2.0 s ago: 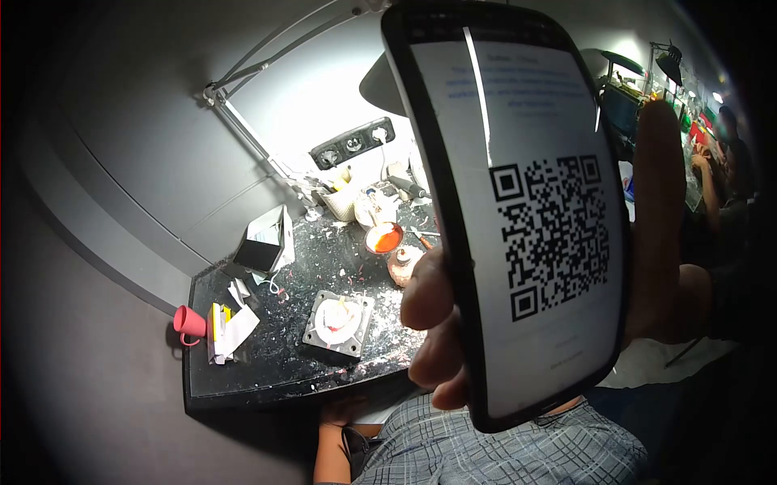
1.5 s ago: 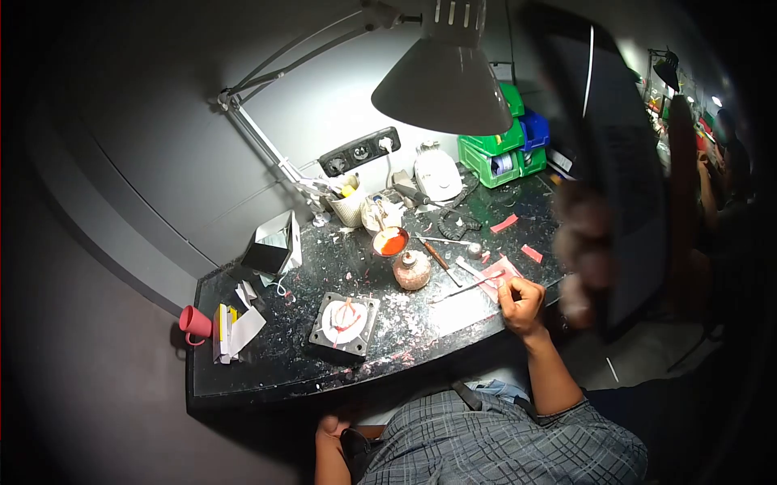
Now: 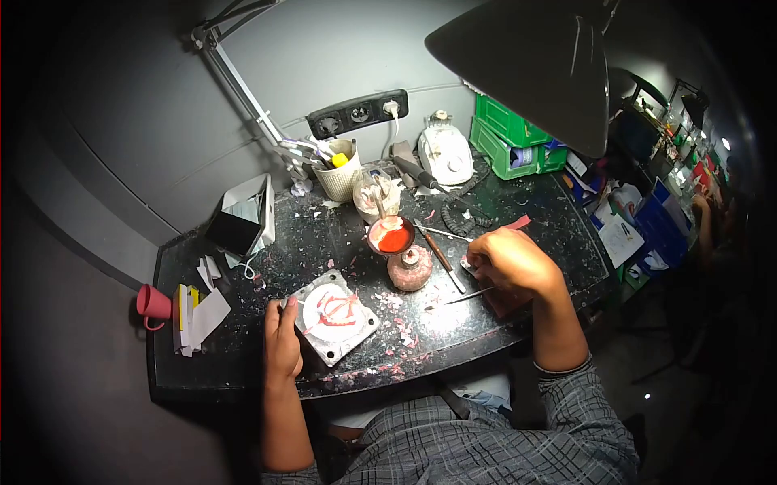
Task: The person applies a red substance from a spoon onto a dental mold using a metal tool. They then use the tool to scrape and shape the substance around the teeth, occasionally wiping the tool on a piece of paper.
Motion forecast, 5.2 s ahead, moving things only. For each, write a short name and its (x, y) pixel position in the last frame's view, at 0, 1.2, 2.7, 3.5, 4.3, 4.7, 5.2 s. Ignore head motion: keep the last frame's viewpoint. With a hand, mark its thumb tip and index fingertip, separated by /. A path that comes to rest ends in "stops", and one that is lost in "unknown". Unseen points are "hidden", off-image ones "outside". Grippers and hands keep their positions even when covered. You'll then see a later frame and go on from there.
metal dental flask with wax denture mold: (333, 315) (278, 271) (268, 269) (274, 271) (281, 271) (290, 269) (306, 276)
double-ended metal wax knife: (460, 298) (459, 223) (456, 206) (464, 210) (462, 209) (461, 205) (496, 192)
left hand: (290, 295)/(295, 303) (253, 272)/(269, 248) (242, 276)/(255, 249) (247, 278)/(261, 252) (250, 277)/(270, 248) (259, 266)/(279, 244) (266, 276)/(279, 259)
right hand: (482, 263)/(475, 256) (457, 225)/(449, 222) (458, 210)/(437, 183) (455, 205)/(457, 210) (455, 206)/(467, 231) (457, 205)/(450, 198) (489, 194)/(473, 179)

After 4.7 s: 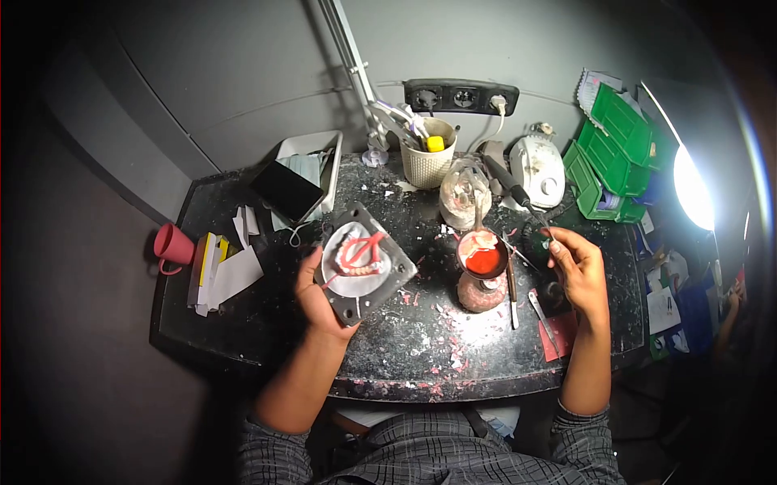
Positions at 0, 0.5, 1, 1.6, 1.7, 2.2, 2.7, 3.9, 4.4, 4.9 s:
metal dental flask with wax denture mold: (361, 263) (376, 275) (374, 275) (377, 275) (381, 274) (376, 285) (402, 288) (419, 310) stops
double-ended metal wax knife: (554, 240) (606, 250) (570, 266) (573, 263) (576, 265) (564, 268) (564, 276) (549, 283) (563, 276) (513, 312)
left hand: (316, 245)/(347, 224) (323, 259)/(341, 240) (328, 241)/(373, 237) (323, 249)/(371, 234) (326, 249)/(373, 233) (307, 267)/(365, 249) (334, 264)/(404, 265) (374, 273)/(435, 286) (372, 270)/(432, 281) (384, 280)/(438, 294)
right hand: (551, 239)/(545, 228) (598, 250)/(586, 226) (558, 266)/(563, 256) (550, 262)/(552, 258) (559, 260)/(559, 264) (546, 266)/(552, 277) (549, 272)/(554, 272) (550, 278)/(542, 276) (563, 269)/(554, 271) (498, 313)/(501, 306)

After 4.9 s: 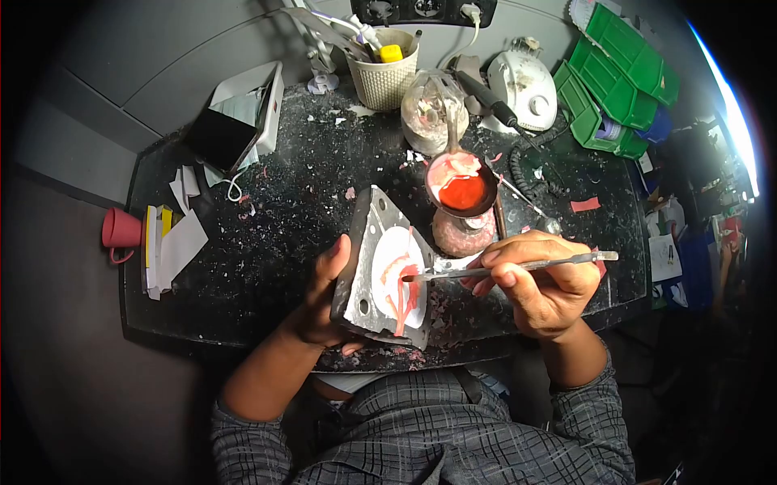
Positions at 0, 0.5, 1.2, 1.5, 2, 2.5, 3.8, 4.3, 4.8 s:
double-ended metal wax knife: (511, 267) (510, 269) (507, 270) (509, 275) (515, 284) (571, 198) (509, 285) (588, 212) (572, 200)
left hand: (331, 228)/(405, 241) (351, 242)/(396, 248) (352, 242)/(408, 245) (348, 237)/(406, 242) (338, 232)/(407, 241) (320, 231)/(392, 234) (350, 266)/(402, 246) (340, 255)/(393, 240) (331, 255)/(397, 239)
right hand: (490, 268)/(493, 258) (486, 266)/(488, 260) (488, 267)/(488, 259) (485, 272)/(487, 266) (491, 283)/(494, 277) (570, 188)/(560, 193) (484, 286)/(491, 272) (586, 207)/(571, 199) (582, 192)/(570, 186)

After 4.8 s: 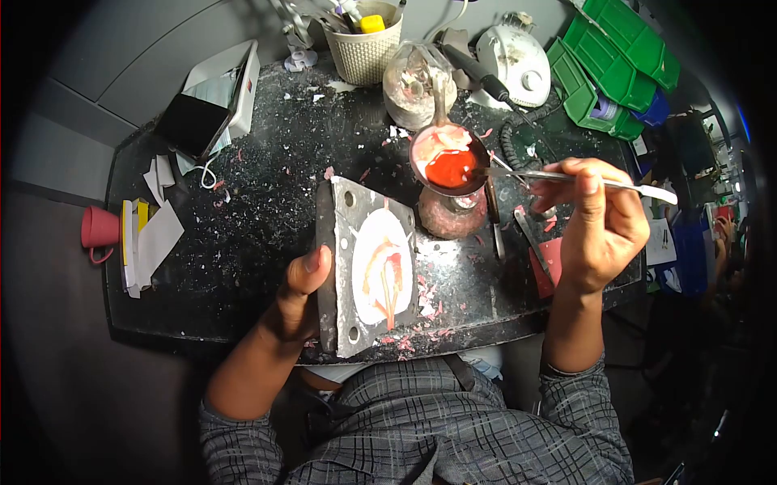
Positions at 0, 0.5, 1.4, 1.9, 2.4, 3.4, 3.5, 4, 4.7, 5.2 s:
double-ended metal wax knife: (575, 178) (574, 183) (507, 304) (523, 304) (572, 191) (498, 307) (499, 314) (579, 244) (572, 193) (569, 191)
left hand: (305, 243)/(380, 222) (302, 240)/(376, 219) (331, 261)/(396, 237) (325, 260)/(392, 235) (316, 253)/(376, 229) (324, 256)/(392, 231) (324, 256)/(392, 232) (315, 252)/(385, 227) (298, 246)/(375, 217) (287, 246)/(370, 214)
right hand: (587, 171)/(573, 163) (578, 170)/(566, 177) (476, 321)/(482, 291) (497, 314)/(501, 287) (571, 183)/(559, 174) (469, 329)/(476, 289) (459, 332)/(470, 298) (575, 248)/(553, 226) (585, 179)/(575, 170) (574, 175)/(564, 171)

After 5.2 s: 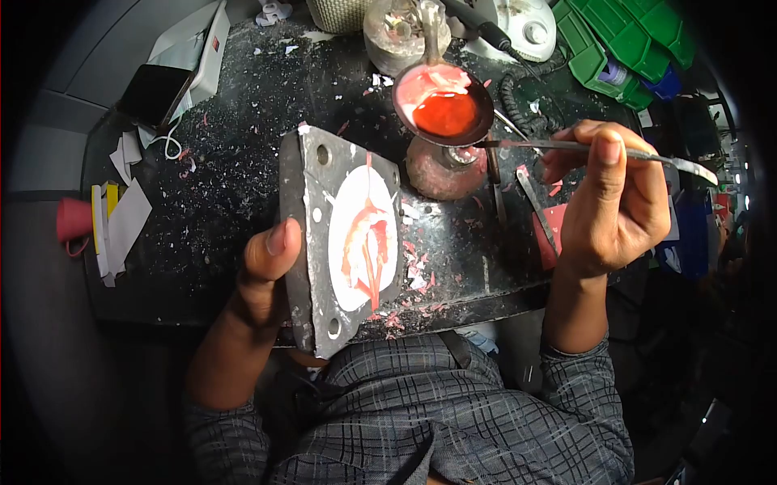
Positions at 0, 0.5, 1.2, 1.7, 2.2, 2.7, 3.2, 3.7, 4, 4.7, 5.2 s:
metal dental flask with wax denture mold: (351, 238) (359, 237) (360, 239) (358, 238) (355, 238) (320, 244) (318, 254) (328, 255) (338, 256) (339, 256) (314, 254)
double-ended metal wax knife: (596, 149) (521, 278) (513, 282) (516, 288) (531, 273) (597, 142) (595, 148) (505, 335) (495, 338) (495, 346) (579, 182)
left hand: (240, 216)/(346, 171) (246, 211)/(352, 169) (226, 212)/(329, 165) (229, 207)/(334, 163) (219, 213)/(325, 167) (184, 266)/(324, 141) (148, 319)/(338, 131) (229, 397)/(352, 135) (279, 335)/(357, 153) (265, 320)/(349, 150) (173, 297)/(353, 144)
right hand: (604, 130)/(590, 124) (521, 307)/(499, 258) (503, 318)/(490, 263) (501, 319)/(487, 262) (549, 308)/(518, 246) (612, 136)/(589, 106) (621, 136)/(599, 119) (533, 408)/(517, 329) (506, 411)/(491, 329) (493, 415)/(490, 340) (629, 179)/(599, 162)

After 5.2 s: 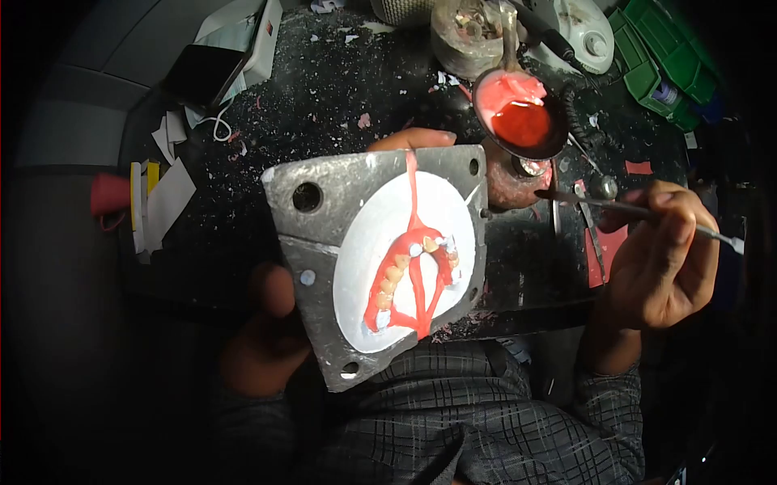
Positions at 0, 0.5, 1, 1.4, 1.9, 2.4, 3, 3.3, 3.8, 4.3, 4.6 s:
metal dental flask with wax denture mold: (392, 259) (365, 244) (395, 230) (419, 241) (421, 242) (416, 235) (401, 231) (416, 234) (420, 236) (409, 231) (416, 235)
double-ended metal wax knife: (646, 213) (650, 186) (654, 203) (580, 284) (576, 286) (663, 256) (679, 200) (600, 261) (594, 265) (656, 158) (626, 227)
left hand: (243, 305)/(426, 144) (186, 218)/(367, 134) (238, 181)/(380, 136) (339, 166)/(431, 169) (356, 167)/(438, 172) (315, 151)/(429, 159) (330, 143)/(441, 163) (349, 147)/(454, 169) (351, 150)/(454, 170) (337, 146)/(440, 155) (353, 156)/(444, 162)
right hand: (690, 218)/(665, 196) (661, 173)/(643, 161) (675, 192)/(656, 179) (552, 298)/(558, 258) (535, 293)/(549, 259) (657, 262)/(647, 219) (687, 193)/(668, 171) (588, 255)/(598, 237) (564, 261)/(573, 246) (674, 152)/(653, 139) (649, 233)/(629, 199)

